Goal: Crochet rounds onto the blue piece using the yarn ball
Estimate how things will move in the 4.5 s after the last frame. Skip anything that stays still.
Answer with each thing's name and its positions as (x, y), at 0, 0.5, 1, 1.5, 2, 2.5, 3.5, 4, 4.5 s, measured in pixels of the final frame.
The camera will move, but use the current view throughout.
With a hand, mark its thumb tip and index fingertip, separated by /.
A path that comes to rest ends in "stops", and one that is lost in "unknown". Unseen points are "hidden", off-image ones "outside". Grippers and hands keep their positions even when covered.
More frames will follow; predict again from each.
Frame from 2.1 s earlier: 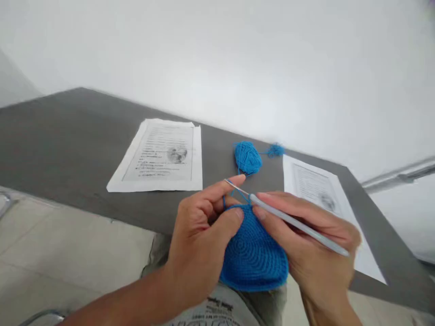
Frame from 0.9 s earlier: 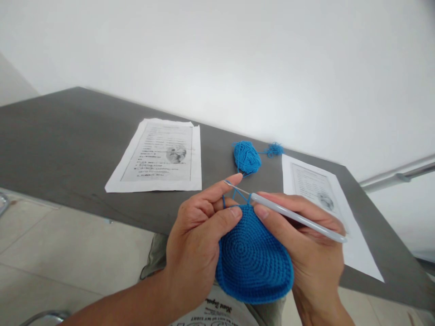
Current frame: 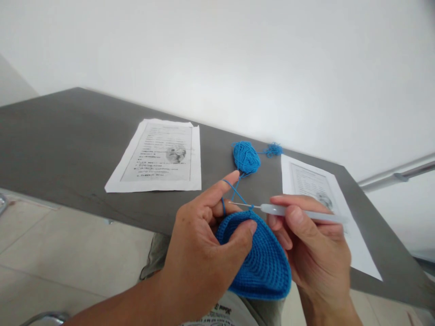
blue crocheted piece: (258, 257) (259, 265) (260, 272) (259, 269) (261, 274) (262, 277) (256, 257) (253, 265) (237, 257)
crochet hook with pale gray handle: (287, 212) (294, 220) (322, 229) (337, 240) (329, 236) (337, 243) (343, 280) (318, 260) (280, 269)
left hand: (258, 222)/(240, 172) (258, 227)/(242, 176) (259, 228)/(249, 182) (255, 226)/(250, 180) (257, 232)/(252, 182) (260, 233)/(249, 184) (245, 226)/(250, 180) (266, 224)/(246, 182) (264, 210)/(237, 176)
right hand: (287, 208)/(277, 200) (290, 213)/(280, 210) (313, 224)/(299, 221) (313, 235)/(312, 227) (313, 235)/(301, 223) (317, 239)/(304, 233) (291, 256)/(277, 252) (283, 241)/(284, 235) (269, 254)/(263, 238)

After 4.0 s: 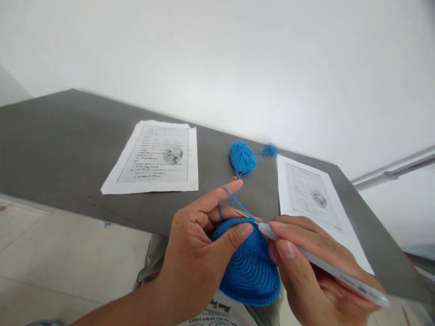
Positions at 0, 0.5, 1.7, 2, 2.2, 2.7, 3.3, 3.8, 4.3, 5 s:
blue crocheted piece: (247, 263) (232, 255) (216, 247) (216, 252) (218, 252) (223, 243) (208, 253) (205, 255) (201, 253) (201, 255)
crochet hook with pale gray handle: (306, 255) (272, 266) (272, 261) (312, 267) (284, 231) (273, 246) (269, 248) (294, 257) (299, 265) (306, 236)
left hand: (259, 223)/(241, 183) (257, 210)/(233, 178) (235, 211)/(233, 183) (234, 220)/(240, 190) (235, 216)/(238, 187) (235, 205)/(232, 182) (246, 217)/(238, 188) (243, 218)/(241, 198) (240, 220)/(239, 204) (236, 226)/(235, 220)
right hand: (275, 239)/(274, 233) (263, 252)/(255, 237) (299, 312)/(250, 264) (294, 266)/(279, 249) (284, 227)/(273, 219) (258, 233)/(249, 218) (257, 241)/(254, 225) (278, 254)/(276, 236) (285, 268)/(272, 254) (293, 239)/(278, 227)

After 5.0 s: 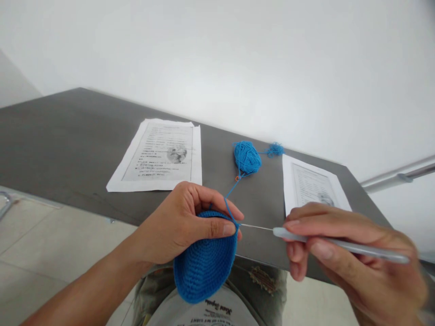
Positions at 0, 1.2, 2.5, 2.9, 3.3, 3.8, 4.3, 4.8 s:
blue crocheted piece: (206, 257) (225, 252) (230, 249) (212, 228) (210, 225) (209, 219) (217, 226) (223, 232)
crochet hook with pale gray handle: (323, 242) (279, 185) (260, 179) (226, 163) (224, 163) (221, 158) (237, 164) (247, 168)
left hand: (243, 227)/(242, 221) (244, 215)/(247, 215) (242, 212)/(252, 219) (221, 194)/(223, 197) (218, 193)/(221, 196) (216, 188)/(218, 189) (220, 193)/(226, 190) (225, 197)/(231, 194)
right hand: (306, 244)/(290, 230) (275, 175)/(270, 183) (238, 188)/(241, 182) (245, 183)/(239, 187) (241, 179)/(241, 184) (236, 182)/(239, 183) (239, 183)/(242, 186) (244, 185)/(238, 189)

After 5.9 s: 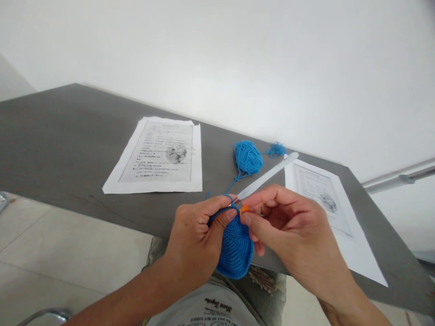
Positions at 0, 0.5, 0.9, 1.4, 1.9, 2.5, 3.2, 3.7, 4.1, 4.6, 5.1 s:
blue crocheted piece: (235, 244) (239, 252) (240, 253) (241, 253) (242, 254) (243, 252) (242, 249) (242, 249) (240, 247) (235, 242) (233, 243)
crochet hook with pale gray handle: (264, 179) (262, 181) (263, 181) (270, 186) (274, 192) (276, 193) (277, 194) (283, 197) (285, 195) (300, 208) (332, 273)
orange stitch marker: (245, 209) (244, 215) (242, 217) (240, 219) (240, 221) (241, 221) (243, 217) (243, 216) (243, 215) (241, 217) (246, 239)
left hand: (231, 207)/(245, 215) (234, 210)/(242, 229) (234, 214)/(246, 225) (235, 216)/(248, 216) (236, 222)/(248, 230) (235, 220)/(251, 215) (235, 224)/(256, 206) (233, 222)/(252, 200) (230, 222)/(246, 200) (223, 222)/(240, 198) (222, 230)/(245, 208)
right hand: (234, 222)/(242, 214) (236, 230)/(246, 214) (234, 232)/(244, 215) (229, 235)/(241, 221) (232, 236)/(243, 223) (235, 237)/(251, 208) (232, 231)/(252, 201) (233, 230)/(254, 193) (228, 226)/(258, 197) (231, 215)/(269, 198) (241, 237)/(283, 236)

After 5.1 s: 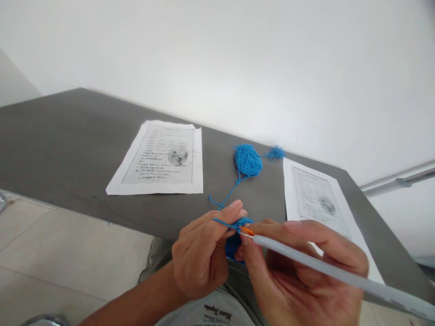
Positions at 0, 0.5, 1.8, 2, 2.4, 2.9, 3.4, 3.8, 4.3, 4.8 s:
blue crocheted piece: (235, 242) (236, 252) (235, 250) (234, 251) (232, 251) (233, 253) (235, 259) (235, 263) (235, 257) (236, 259)
crochet hook with pale gray handle: (326, 268) (294, 213) (310, 238) (314, 250) (315, 260) (311, 255) (287, 208) (288, 208) (281, 209) (277, 202)
orange stitch marker: (247, 232) (240, 218) (244, 216) (245, 216) (247, 217) (246, 215) (244, 214) (244, 213) stops
left hand: (223, 230)/(245, 208) (227, 216)/(235, 218) (223, 224)/(249, 229) (224, 226)/(247, 236) (223, 227)/(246, 241) (227, 221)/(241, 238) (233, 215)/(243, 219) (236, 220)/(245, 213) (236, 212)/(240, 230) (242, 213)/(248, 233)
right hand: (242, 236)/(281, 234) (237, 217)/(237, 210) (248, 216)/(264, 206) (248, 215)/(264, 209) (250, 214)/(265, 206) (249, 211)/(260, 204) (253, 212)/(251, 207) (255, 209)/(254, 204) (243, 215)/(244, 207) (239, 219)/(252, 197)

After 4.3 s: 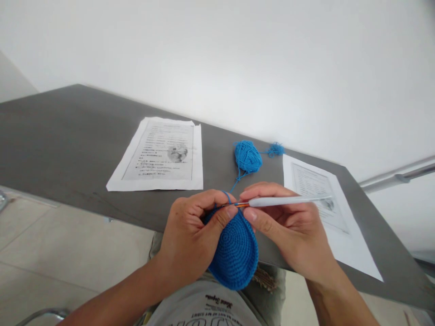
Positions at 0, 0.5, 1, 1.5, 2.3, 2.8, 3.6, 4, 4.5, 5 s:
blue crocheted piece: (235, 249) (235, 250) (235, 255) (232, 237) (240, 244) (242, 247) (241, 262) (243, 268) (255, 217) (266, 190)
crochet hook with pale gray handle: (280, 201) (276, 195) (289, 202) (270, 186) (279, 200) (282, 204) (284, 208) (296, 210) (300, 201) (300, 170)
orange stitch marker: (242, 206) (243, 204) (247, 209) (236, 196) (244, 206) (247, 205) (249, 214) (252, 217) (261, 178) (271, 160)
left hand: (236, 206)/(239, 223) (241, 206)/(247, 226) (241, 207)/(239, 225) (229, 197)/(232, 212) (235, 201)/(238, 215) (241, 205)/(245, 206) (249, 217)/(247, 197) (252, 223)/(251, 202) (265, 184)/(260, 168) (272, 167)/(270, 150)
right hand: (242, 207)/(243, 200) (238, 211)/(251, 190) (242, 212)/(260, 176) (237, 208)/(243, 199) (243, 201)/(244, 200) (249, 201)/(250, 200) (268, 201)/(259, 201) (276, 204)/(267, 204) (262, 192)/(272, 180) (269, 167)/(275, 159)

